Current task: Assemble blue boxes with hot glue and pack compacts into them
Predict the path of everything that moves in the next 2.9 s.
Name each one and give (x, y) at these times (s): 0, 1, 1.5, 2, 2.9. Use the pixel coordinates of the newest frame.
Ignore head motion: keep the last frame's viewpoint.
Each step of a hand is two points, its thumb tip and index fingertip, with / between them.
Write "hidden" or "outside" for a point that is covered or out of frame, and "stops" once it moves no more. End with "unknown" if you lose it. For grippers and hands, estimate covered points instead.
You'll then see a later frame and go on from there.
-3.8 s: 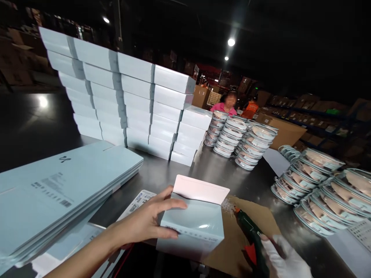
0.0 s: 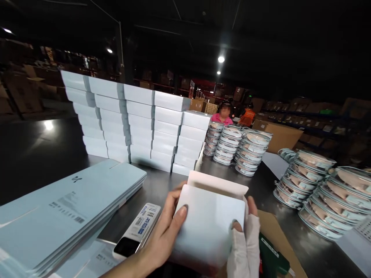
light blue cardboard box: (209, 224) outside outside outside outside
green hot glue gun: (272, 256) (276, 270) hidden hidden (251, 246)
left hand: (181, 200)/(187, 185) outside/(174, 252) outside/(185, 260) outside/(169, 257) outside/(172, 268)
right hand: (234, 221)/(245, 198) outside/(253, 263) unknown

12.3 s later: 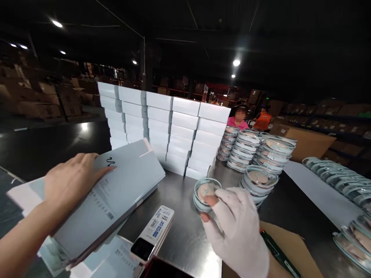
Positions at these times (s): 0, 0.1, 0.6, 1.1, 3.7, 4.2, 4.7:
light blue cardboard box: (104, 189) (102, 199) (176, 240) outside outside outside outside
green hot glue gun: (278, 255) (278, 255) (278, 255) (278, 255) hidden hidden outside
left hand: (113, 162)/(95, 158) (117, 167)/(105, 170) unknown
right hand: (212, 209)/(208, 204) (211, 224)/(206, 217) (214, 241)/(220, 226) (229, 272)/(232, 254) unknown

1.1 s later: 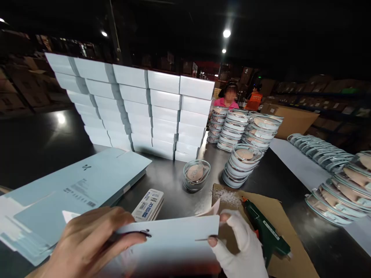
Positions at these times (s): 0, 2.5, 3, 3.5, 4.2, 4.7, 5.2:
light blue cardboard box: (168, 246) (185, 254) (186, 255) (185, 268) (178, 269) (179, 250) (142, 214)
green hot glue gun: (267, 232) hidden hidden (256, 235) stops
pink compact in clear oval pouch: (196, 175) (196, 175) (196, 175) (196, 175) (196, 175) (196, 175) (202, 165)

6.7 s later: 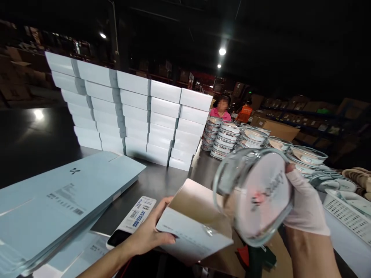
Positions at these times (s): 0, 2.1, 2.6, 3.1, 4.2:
light blue cardboard box: (194, 222) (191, 217) (187, 223) (189, 222) (201, 196)
green hot glue gun: (258, 256) hidden (243, 230) (246, 233) (253, 239)
left hand: (177, 239)/(178, 202) (190, 229)/(194, 204) (180, 225)/(183, 201) (170, 239)/(181, 209) (166, 197)/(162, 184)

